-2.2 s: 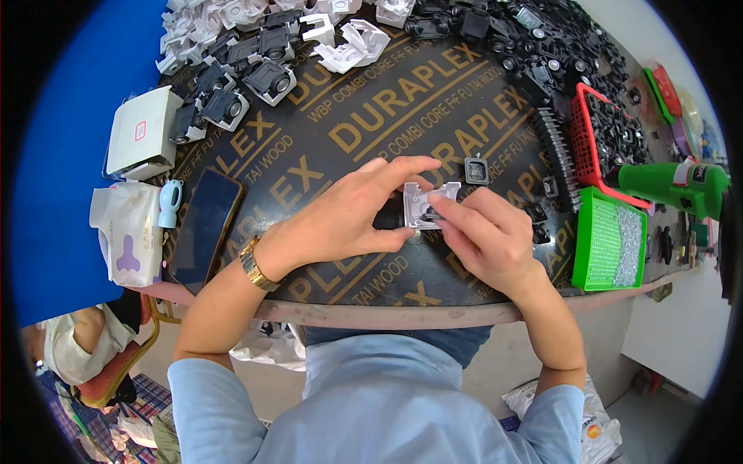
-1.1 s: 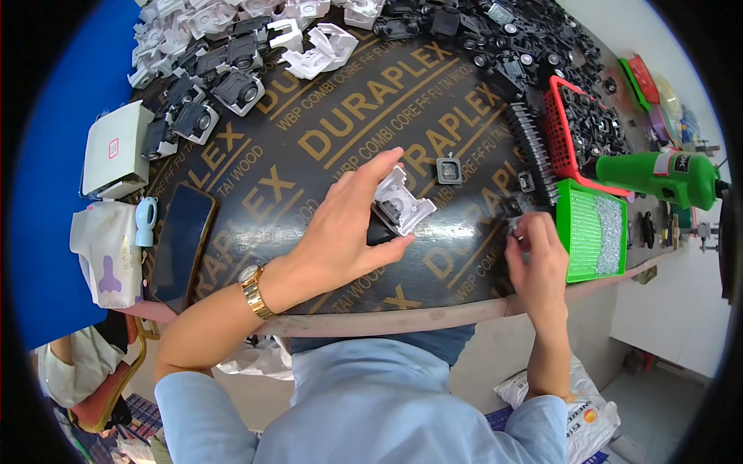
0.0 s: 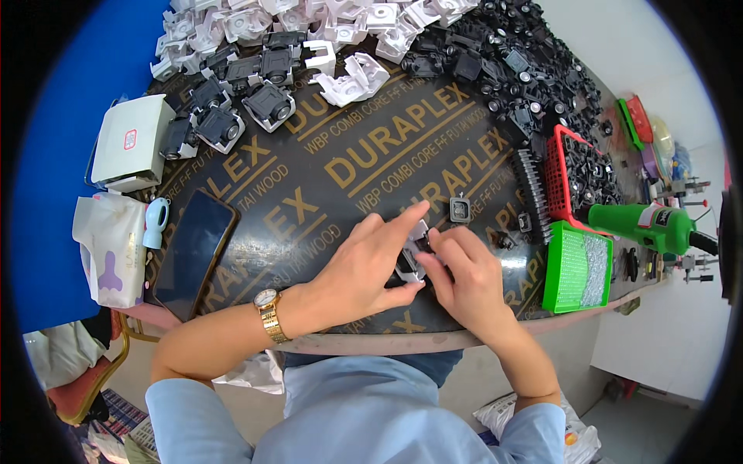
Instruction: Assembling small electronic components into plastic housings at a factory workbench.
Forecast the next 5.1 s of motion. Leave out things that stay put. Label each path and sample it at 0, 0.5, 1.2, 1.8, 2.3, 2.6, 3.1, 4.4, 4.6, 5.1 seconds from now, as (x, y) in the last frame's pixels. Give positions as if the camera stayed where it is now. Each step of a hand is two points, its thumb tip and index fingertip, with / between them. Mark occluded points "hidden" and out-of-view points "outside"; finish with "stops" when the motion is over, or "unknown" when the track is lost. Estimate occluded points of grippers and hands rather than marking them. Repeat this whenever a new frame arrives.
white plastic housing: (412, 253) (416, 259) (402, 234) (385, 201) (362, 202) (366, 202) (368, 201) (292, 133) stops
white plastic housing: (338, 89) (338, 89) (338, 89) (338, 89) (338, 89) (338, 89) (338, 89) (408, 214) stops
black wheeled chassis: (423, 66) (417, 74) (443, 121) (416, 156) (374, 193) (380, 193) (378, 195) (289, 123) stops
black square insert: (425, 244) (431, 249) (415, 230) (399, 195) hidden hidden hidden hidden hidden hidden
black square insert: (460, 209) (460, 209) (460, 209) (460, 209) (460, 209) hidden hidden (459, 213) (467, 212) (428, 220)
left hand: (409, 285)/(424, 201) (404, 286)/(435, 213) (392, 261)/(413, 186) (387, 234)/(384, 155) (383, 225)/(373, 139) (382, 225)/(375, 139) (384, 224)/(380, 148) (404, 232)/(423, 175) (400, 246)/(425, 179) (393, 244)/(420, 181)
right hand: (421, 253)/(432, 238) (410, 82)/(429, 69) (467, 119)/(462, 111) (441, 173)/(433, 148) (420, 218)/(411, 196) unknown

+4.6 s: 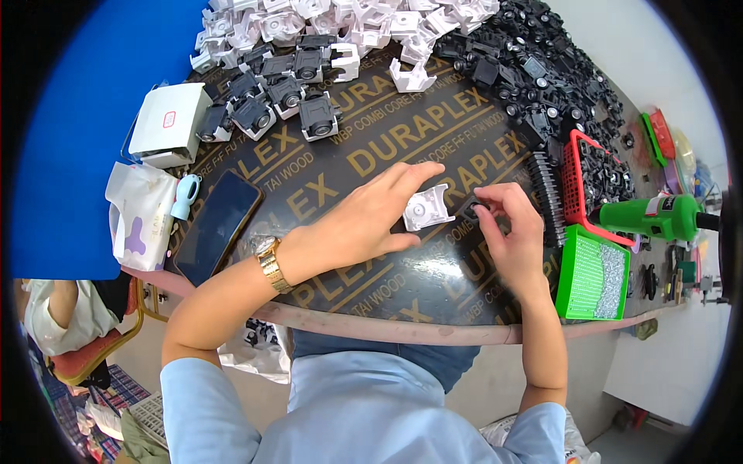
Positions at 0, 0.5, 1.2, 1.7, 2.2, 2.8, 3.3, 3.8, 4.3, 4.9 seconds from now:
white plastic housing: (427, 208) (421, 210) (423, 213) (427, 214) (431, 217) (426, 219) (423, 218) (421, 221) (417, 217) (405, 202)
black wheeled chassis: (485, 72) (485, 72) (485, 72) (485, 72) (485, 72) (485, 72) (485, 72) (485, 72) (485, 72) (452, 203)
black square insert: (479, 208) (439, 211) (431, 222) (423, 224) (420, 221) (420, 224) (419, 225) (415, 230) (413, 228) (406, 212)
black square insert: (518, 239) (518, 239) (518, 239) (518, 239) (502, 224) (453, 217) (446, 220) (437, 226) (442, 225) (432, 209)
left hand: (413, 238)/(438, 172) (407, 235)/(434, 175) (407, 240)/(437, 176) (405, 240)/(436, 177) (414, 252)/(438, 179) (424, 253)/(436, 192) (423, 255)/(435, 196) (420, 258)/(433, 199) (421, 259)/(431, 189) (409, 246)/(418, 168)
right hand: (478, 209)/(480, 192) (452, 216)/(451, 205) (446, 228)/(443, 217) (443, 250)/(441, 228) (498, 239)/(507, 223) (457, 230)/(453, 198) (459, 226)/(452, 205) (449, 237)/(448, 227) (504, 79)/(509, 70) (467, 232)/(471, 201)

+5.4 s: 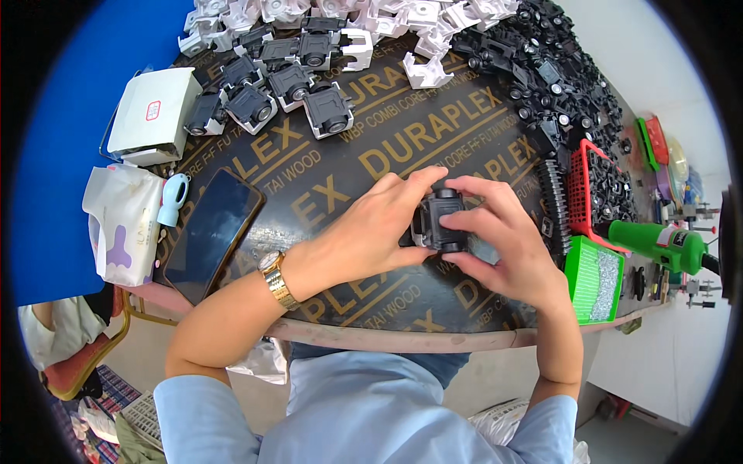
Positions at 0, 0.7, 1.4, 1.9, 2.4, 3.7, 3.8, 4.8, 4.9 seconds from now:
white plastic housing: (423, 224) (413, 158) (418, 141) stops
white plastic housing: (427, 72) (427, 72) (427, 72) (431, 66) (451, 207) stops
black wheeled chassis: (445, 220) (404, 145) (418, 133) stops
black square insert: hidden (540, 249) (501, 243) (495, 239) (495, 239) hidden hidden hidden hidden
long stack of black inserts: (554, 204) (554, 204) (554, 204) (557, 206) (543, 199) (509, 173) stops
left hand: (423, 251)/(445, 170) (391, 193)/(398, 134) (413, 125)/(408, 85) (417, 84)/(419, 57) (428, 231)/(454, 189) (513, 237)/(537, 222) (513, 236)/(537, 218) (508, 268)/(535, 249) (509, 271)/(533, 250)
right hand: (458, 258)/(457, 221) (534, 260)/(542, 233) (506, 263)/(514, 233) (552, 258)/(566, 244) (546, 259)/(553, 237) (528, 267)/(542, 249) (531, 269)/(543, 250) (552, 272)/(550, 253) (552, 271)/(550, 252)

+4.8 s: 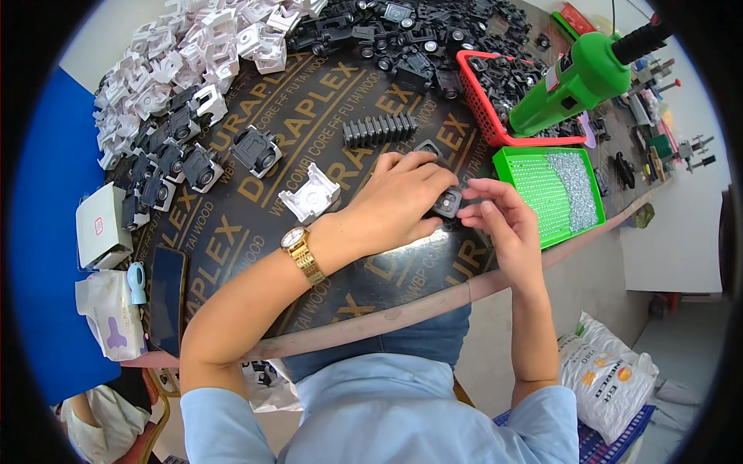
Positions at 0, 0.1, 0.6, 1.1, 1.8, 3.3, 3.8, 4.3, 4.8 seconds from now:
white plastic housing: (309, 194) (309, 194) (309, 194) (309, 194) (309, 194) (311, 203) (303, 215) (307, 228) (310, 233)
black square insert: hidden hidden hidden hidden (465, 204) (334, 184) (339, 191) (327, 213) (318, 226)
left hand: (431, 219)/(449, 187) (435, 222)/(447, 190) (442, 221)/(444, 188) (448, 234)/(442, 193) (453, 224)/(432, 198) (327, 233)/(308, 165) (339, 240)/(308, 191) (349, 254)/(303, 208) (350, 253)/(303, 211)
right hand: (482, 202)/(470, 183) (481, 201)/(469, 182) (475, 202)/(467, 189) (492, 202)/(492, 190) (471, 200)/(477, 195) (350, 190)/(347, 180) (346, 187)/(359, 185) (329, 208)/(347, 208) (322, 221)/(337, 222)

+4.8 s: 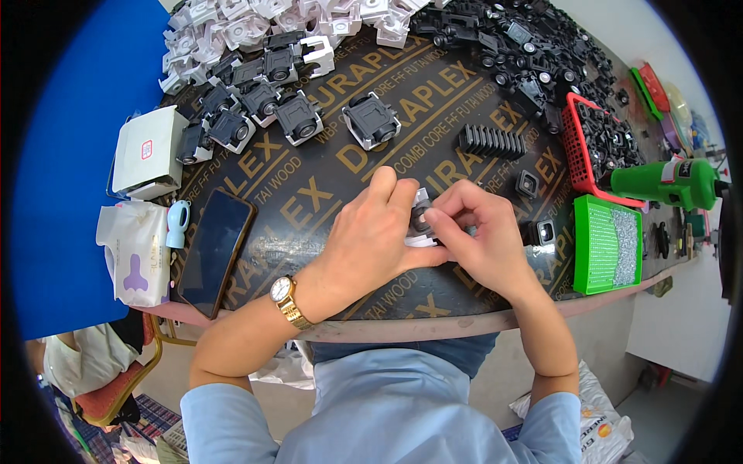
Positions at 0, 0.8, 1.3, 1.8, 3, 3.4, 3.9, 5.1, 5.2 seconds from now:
white plastic housing: (419, 224) (427, 218) (427, 217) (427, 222) (437, 219) (419, 240) (420, 234) stops
black square insert: hidden (471, 209) (444, 206) (445, 204) hidden hidden hidden hidden hidden
left hand: (440, 252)/(408, 198) (442, 260)/(415, 194) (448, 264)/(410, 195) (455, 266)/(407, 200) (430, 219)/(432, 191) (424, 230)/(420, 198) stops
right hand: (428, 215)/(441, 220) (468, 212)/(482, 202) (446, 203)/(463, 206) (455, 195)/(470, 202) (461, 217)/(467, 171) unknown

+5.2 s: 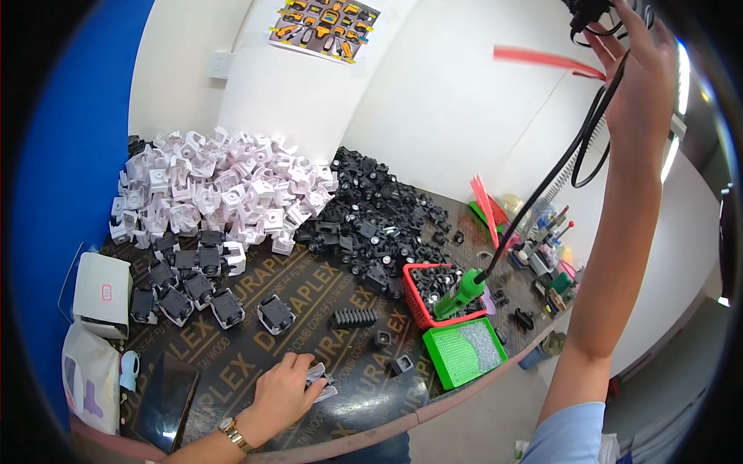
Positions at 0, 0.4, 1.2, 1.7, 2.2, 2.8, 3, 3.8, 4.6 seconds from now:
white plastic housing: (320, 383) (320, 383) (316, 382) (316, 382) (316, 382) (315, 381) (317, 379) (303, 374) (302, 378)
black wheeled chassis: hidden hidden hidden hidden hidden (374, 280) (374, 280) (334, 368) (332, 358)
black square insert: hidden hidden (328, 379) (328, 379) (328, 379) (326, 378) (328, 374) (315, 371) (316, 377)
black power adapter with cable: (590, 9) (594, 17) (609, 39) (593, 48) hidden hidden hidden hidden hidden
left hand: (323, 385)/(311, 362) (324, 386)/(312, 363) (271, 416)/(237, 392) outside (251, 419)/(231, 387) (321, 401)/(309, 355) (323, 401)/(307, 356) (300, 402)/(299, 342) (300, 405)/(294, 361)

